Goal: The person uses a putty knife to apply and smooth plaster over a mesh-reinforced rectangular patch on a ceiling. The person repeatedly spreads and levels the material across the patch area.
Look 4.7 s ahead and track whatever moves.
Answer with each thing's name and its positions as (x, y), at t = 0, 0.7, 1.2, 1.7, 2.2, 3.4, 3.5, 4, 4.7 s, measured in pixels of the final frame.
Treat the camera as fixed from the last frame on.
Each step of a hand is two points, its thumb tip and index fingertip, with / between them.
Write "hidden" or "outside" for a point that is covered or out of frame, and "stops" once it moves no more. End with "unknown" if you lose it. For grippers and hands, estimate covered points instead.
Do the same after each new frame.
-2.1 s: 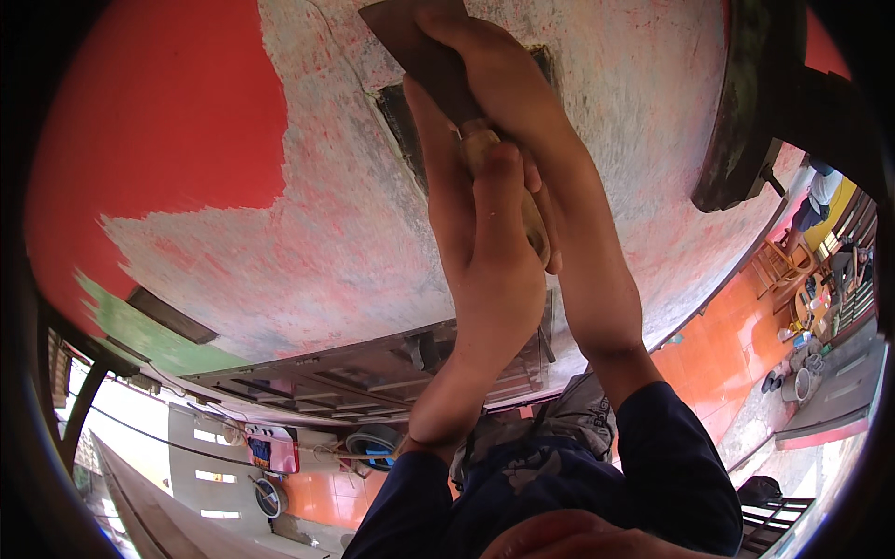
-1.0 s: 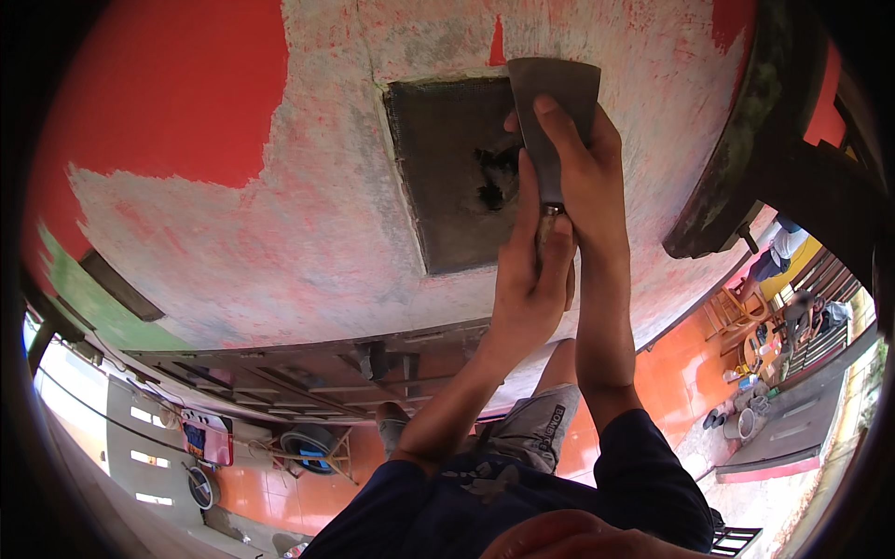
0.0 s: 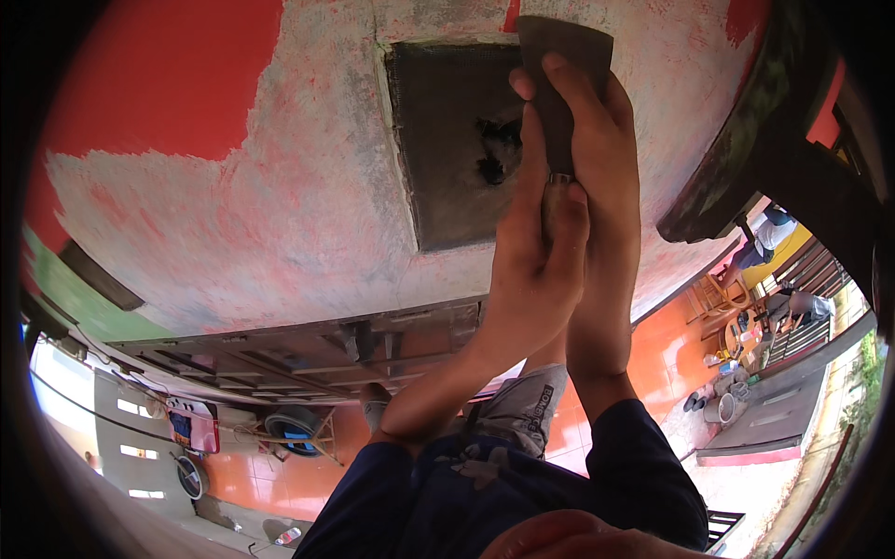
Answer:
metal putty knife with wooden handle: (561, 123) (496, 369) (495, 366) (559, 271) (589, 184) (574, 149) (574, 146) (582, 144) (574, 149)
left hand: (577, 185)/(526, 114) (476, 409)/(476, 382) (489, 387)/(489, 373) (552, 342)/(538, 285) (584, 279)/(538, 173) (598, 232)/(532, 126) (600, 233)/(536, 118) (605, 230)/(540, 119) (579, 229)/(515, 126)
right hand: (557, 43)/(529, 43) (497, 355)/(491, 357) (492, 358)/(488, 356) (593, 253)/(623, 214) (525, 125)/(586, 146) (507, 75)/(568, 100) (508, 68)/(568, 91) (515, 69)/(567, 95) (519, 70)/(563, 101)

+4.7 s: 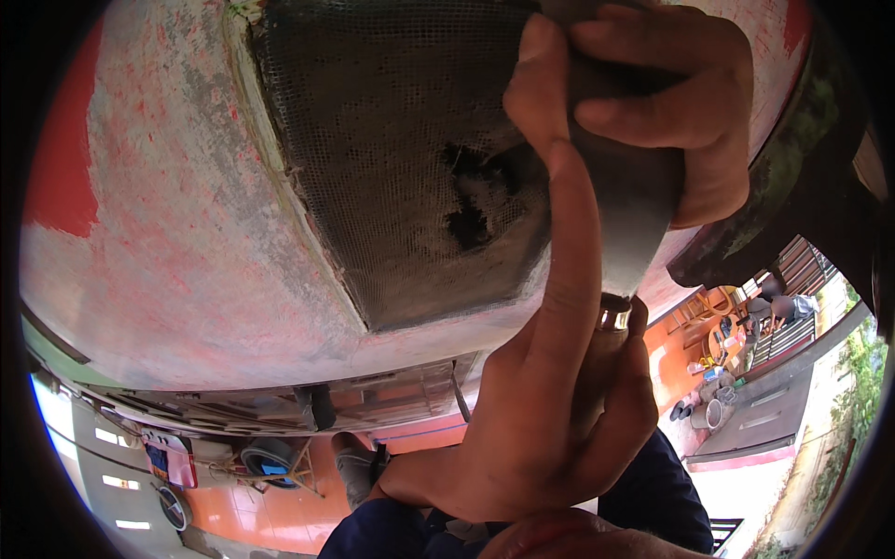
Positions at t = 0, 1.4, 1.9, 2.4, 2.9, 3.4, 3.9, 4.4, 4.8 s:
metal putty knife with wooden handle: (629, 210) (639, 200) (649, 164) (636, 140) (662, 82) (635, 107) (617, 204) (628, 196) (645, 176)
left hand: (622, 348)/(513, 155) (634, 334)/(548, 153) (647, 309)/(518, 140) (681, 271)/(530, 76) (700, 252)/(563, 40) (695, 220)/(544, 9) (631, 350)/(526, 191) (643, 340)/(538, 186) (662, 330)/(530, 159)
right hand: (523, 51)/(614, 113) (528, 29)/(598, 109) (536, 17)/(599, 87) outside/(599, 41) outside/(600, 30) outside/(603, 50) (525, 28)/(596, 87) (520, 36)/(594, 98) (523, 32)/(602, 96)

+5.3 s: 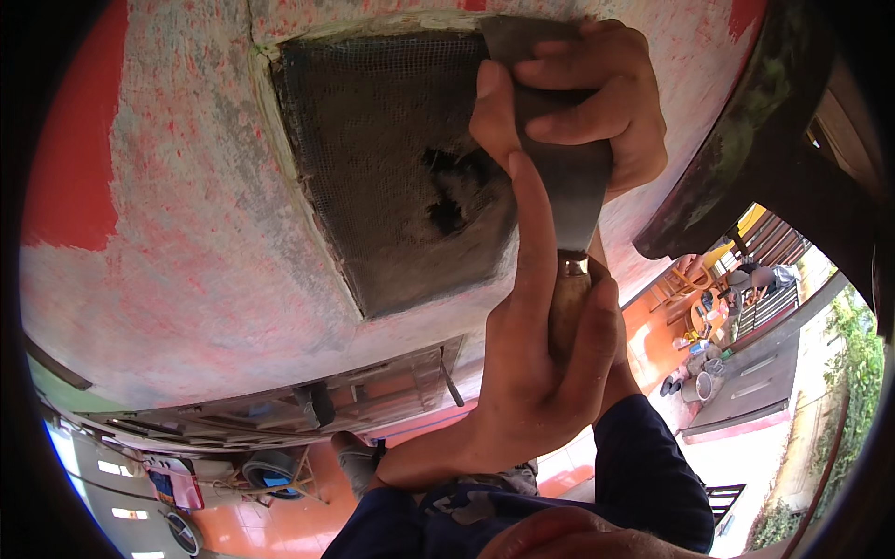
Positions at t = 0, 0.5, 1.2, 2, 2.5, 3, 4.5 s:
metal putty knife with wooden handle: (571, 179) (576, 175) (580, 154) (575, 127) (583, 137) (574, 178) (575, 131)
left hand: (598, 288)/(494, 174) (593, 283)/(494, 160) (612, 272)/(509, 129) (598, 248)/(482, 111) (617, 240)/(509, 94) (596, 279)/(500, 171) (592, 254)/(488, 128)
right hand: (489, 51)/(549, 104) (490, 52)/(551, 105) (491, 50)/(554, 103) (486, 47)/(547, 102) (489, 54)/(547, 113) (488, 62)/(548, 123) (487, 55)/(545, 113)

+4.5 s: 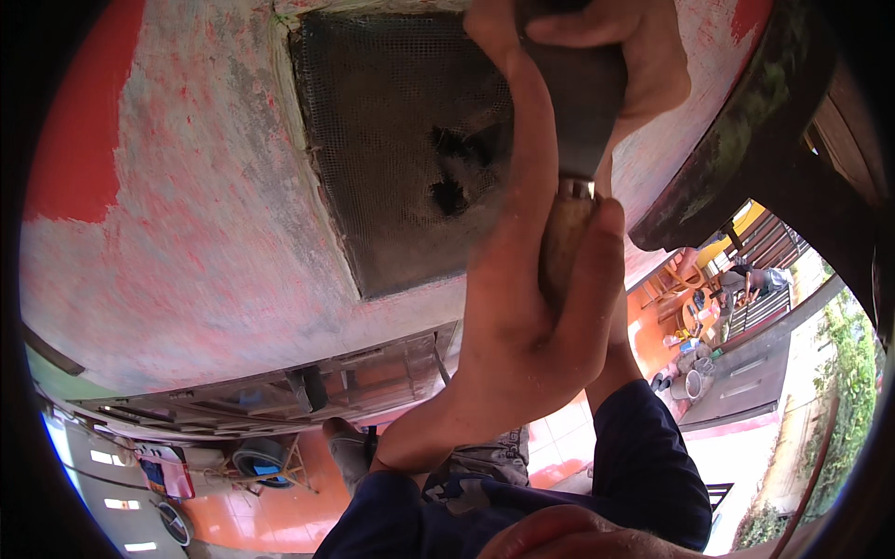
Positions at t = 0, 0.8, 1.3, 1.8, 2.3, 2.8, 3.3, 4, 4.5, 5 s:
metal putty knife with wooden handle: (580, 115) (582, 160) (584, 146) (567, 163) (564, 165) (530, 134) (547, 161) (541, 165) (446, 255) (414, 440)
left hand: (594, 233)/(495, 109) (609, 265)/(496, 137) (608, 256)/(506, 135) (592, 267)/(492, 160) (586, 280)/(496, 156) (555, 224)/(467, 99) (554, 264)/(476, 144) (558, 267)/(470, 145) (443, 363)/(386, 277) (413, 470)/(396, 439)
right hand: (497, 40)/(552, 97) (501, 42)/(558, 94) (482, 27)/(547, 86) (483, 48)/(541, 112) (491, 48)/(548, 99) outside/(523, 30) (476, 40)/(516, 102) (456, 55)/(519, 80) (503, 193)/(560, 201) (457, 451)/(457, 448)

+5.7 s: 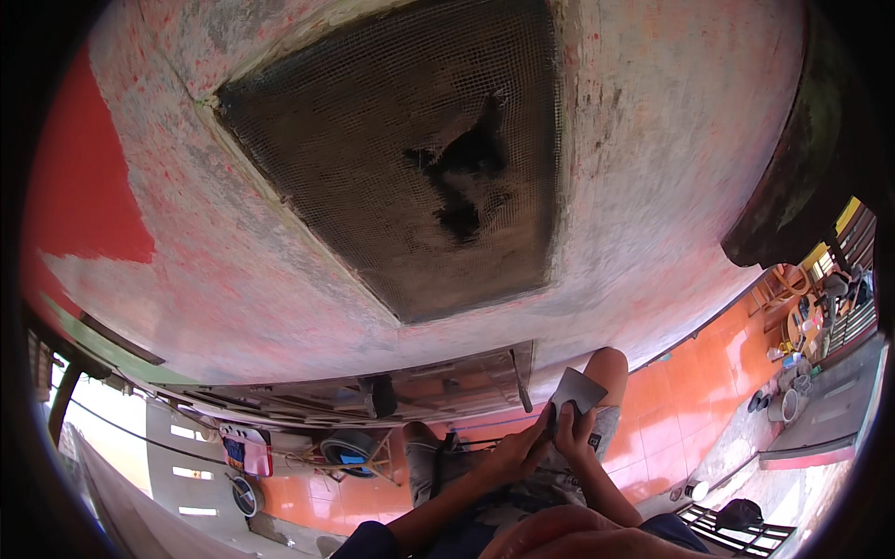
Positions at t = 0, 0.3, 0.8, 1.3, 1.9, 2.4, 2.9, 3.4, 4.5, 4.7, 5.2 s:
metal putty knife with wooden handle: (569, 400) (567, 375) (557, 367) (646, 150) (670, 105) (695, 81) (660, 126) (619, 132) (639, 149) (663, 122) (664, 116)
left hand: (549, 445)/(547, 402) (550, 421)/(544, 380) (539, 423)/(532, 379) (600, 326)/(567, 220) (662, 291)/(622, 184) (721, 250)/(661, 146) (612, 355)/(604, 229) (550, 342)/(578, 203) (596, 309)/(595, 175) (634, 288)/(622, 162) (630, 282)/(633, 186)
right hand: (567, 411)/(562, 401) (568, 375)/(551, 373) (557, 364)/(534, 370) (620, 149)/(604, 144) (618, 73)/(631, 92) (652, 71)/(654, 84) (616, 108)/(622, 95) (578, 130)/(598, 103) (619, 111)/(641, 68) (633, 85)/(653, 50) (609, 95)/(631, 70)

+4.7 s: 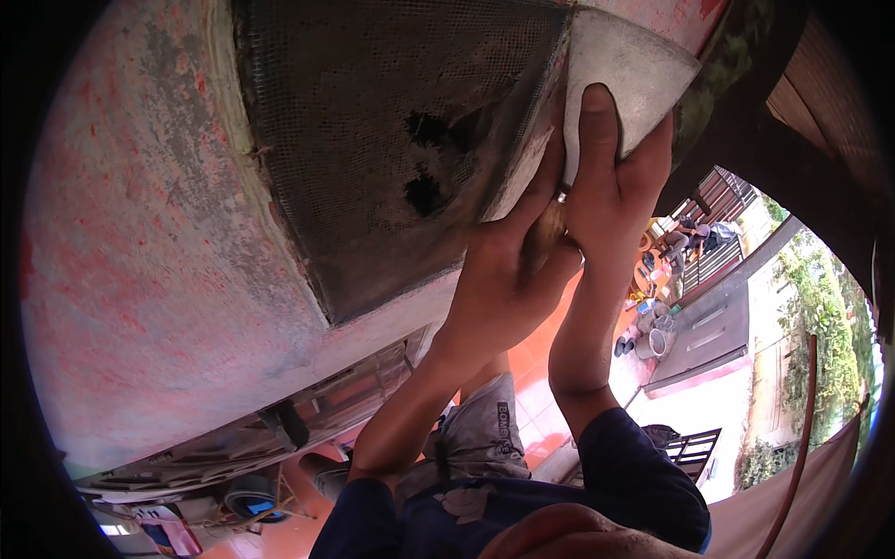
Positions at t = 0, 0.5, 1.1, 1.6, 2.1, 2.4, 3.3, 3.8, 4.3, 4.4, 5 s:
metal putty knife with wooden handle: (601, 119) (600, 115) (607, 104) (590, 128) (566, 118) (561, 112) (584, 116) (580, 105) stops
left hand: (564, 245)/(549, 146) (556, 242)/(547, 165) (596, 231)/(554, 131) (566, 267)/(534, 177) (534, 262)/(506, 193) (532, 253)/(502, 171) (563, 267)/(523, 162) (558, 270)/(532, 178) (538, 265)/(534, 174) (540, 271)/(543, 177) (551, 261)/(511, 147)
right hand: (599, 93)/(608, 70) (583, 97)/(598, 82) (613, 84)/(600, 68) (588, 110)/(588, 91) (573, 105)/(577, 80) (566, 100)/(563, 78) (593, 93)/(581, 63) (576, 86)/(583, 69) (580, 87)/(588, 72) (575, 90)/(583, 76) (578, 76)/(562, 80)

